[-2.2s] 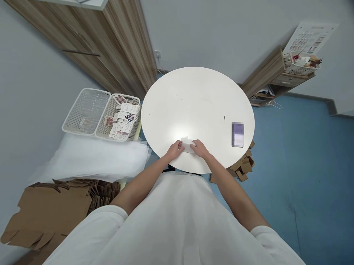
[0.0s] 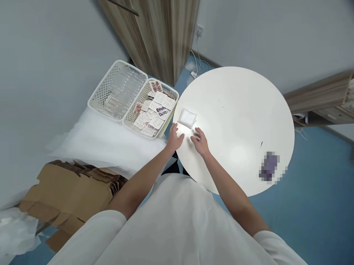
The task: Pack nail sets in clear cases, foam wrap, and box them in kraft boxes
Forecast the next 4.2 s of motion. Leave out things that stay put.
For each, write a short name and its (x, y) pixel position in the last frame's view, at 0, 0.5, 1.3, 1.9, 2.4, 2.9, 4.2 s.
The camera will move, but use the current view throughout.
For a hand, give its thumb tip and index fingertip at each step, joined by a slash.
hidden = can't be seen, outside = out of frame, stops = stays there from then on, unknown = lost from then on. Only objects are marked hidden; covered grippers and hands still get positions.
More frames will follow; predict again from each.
folding kraft cardboard box: (65, 199) (65, 199) (71, 203) (57, 216) (52, 220) (90, 193) (226, 156)
left hand: (183, 135)/(178, 124) (164, 178)/(162, 167) (101, 219)/(86, 210) (85, 221)/(96, 216) (91, 231)/(98, 225) (80, 225)/(41, 227) (204, 153)/(203, 144)
right hand: (192, 137)/(196, 128) (177, 164)/(174, 154) (105, 183)/(104, 178) (94, 214)/(102, 205) (84, 207)/(86, 181) unknown

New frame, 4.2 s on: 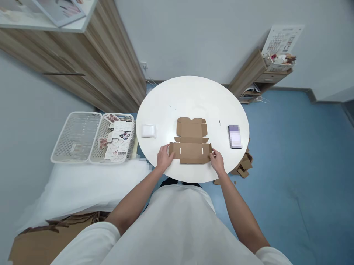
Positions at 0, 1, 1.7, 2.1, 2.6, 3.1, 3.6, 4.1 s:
left hand: (173, 152)/(170, 145) (186, 159)/(187, 141) (174, 159)/(165, 149) (176, 157)/(175, 150) (177, 154)/(176, 151) (175, 155)/(175, 150) (183, 167)/(180, 143) (190, 166)/(183, 143)

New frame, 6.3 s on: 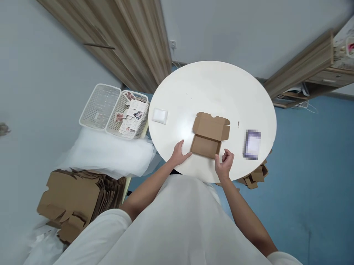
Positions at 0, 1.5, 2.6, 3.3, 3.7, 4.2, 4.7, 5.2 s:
white foam-wrapped packet: (160, 116) (171, 122) (206, 150) (206, 148) (206, 148) (206, 148) hidden hidden
folding kraft cardboard box: (208, 138) (208, 138) (208, 138) (207, 138) (206, 138) (207, 132) (205, 140) (202, 144)
left hand: (189, 153)/(182, 140) (168, 126)/(168, 119) (198, 151)/(201, 146) (194, 140)/(194, 136) (190, 120)/(193, 127) (189, 114)/(196, 121) (188, 125)/(197, 132) (194, 152)/(193, 143)
right hand: (215, 155)/(222, 149) (179, 129)/(181, 126) (210, 153)/(208, 148) (220, 147)/(220, 143) (238, 131)/(228, 133) (238, 123)/(223, 123) (230, 138)/(219, 137) (209, 158)/(213, 148)

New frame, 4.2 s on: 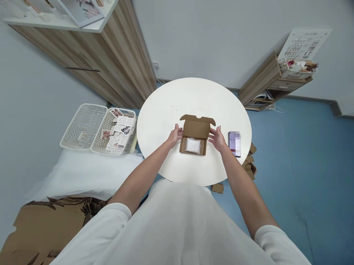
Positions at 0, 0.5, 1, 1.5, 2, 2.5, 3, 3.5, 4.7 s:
folding kraft cardboard box: (195, 138) (193, 145) (192, 150) (192, 150) (191, 150) (191, 149) (192, 149) (192, 149) (194, 161)
left hand: (176, 124)/(183, 129) (176, 133)/(185, 139) (185, 158)/(183, 150) (185, 164)/(182, 149) (181, 153)/(181, 145) (180, 149)/(180, 140) (180, 146)/(181, 143) (178, 147)/(180, 143) (187, 166)/(180, 158)
right hand: (219, 126)/(207, 128) (215, 140)/(205, 141) (200, 161)/(202, 152) (199, 163)/(204, 152) (206, 154)/(205, 146) (205, 146)/(202, 149) (205, 147)/(203, 146) (205, 151)/(204, 145) (203, 167)/(207, 161)

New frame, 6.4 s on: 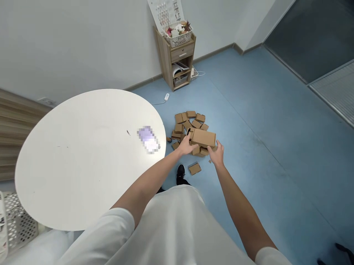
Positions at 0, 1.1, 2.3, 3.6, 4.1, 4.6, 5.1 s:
dark nail set on white card: outside outside outside outside (33, 229) (74, 212) (46, 214)
left hand: (198, 146)/(192, 134) (51, 243)/(53, 233) (4, 235)/(6, 228) outside (31, 241)/(32, 216) (71, 224)/(68, 203) (46, 227)/(39, 209)

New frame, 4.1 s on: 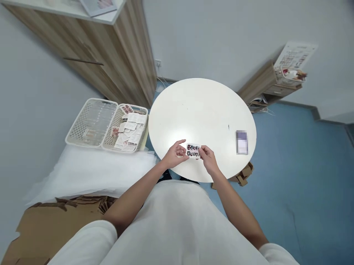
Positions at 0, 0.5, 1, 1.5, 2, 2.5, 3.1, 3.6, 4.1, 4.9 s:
dark nail set on white card: (193, 151) (215, 159) (184, 145) (166, 142) (165, 141) (161, 137) (159, 133) stops
left hand: (188, 157)/(186, 141) (208, 164)/(208, 149) (179, 152)/(178, 139) (162, 148)/(163, 138) (163, 153)/(163, 143) (161, 152)/(161, 142) (160, 149)/(158, 138) (159, 153)/(157, 143) (153, 176)/(151, 168) (93, 181)/(93, 171)
right hand: (199, 148)/(197, 150) (220, 158)/(216, 153) (187, 152)/(186, 138) (170, 149)/(169, 139) (170, 154)/(170, 143) (164, 154)/(164, 144) (161, 150)/(163, 141) (168, 153)/(169, 143) (171, 163)/(164, 159) (114, 157)/(112, 152)

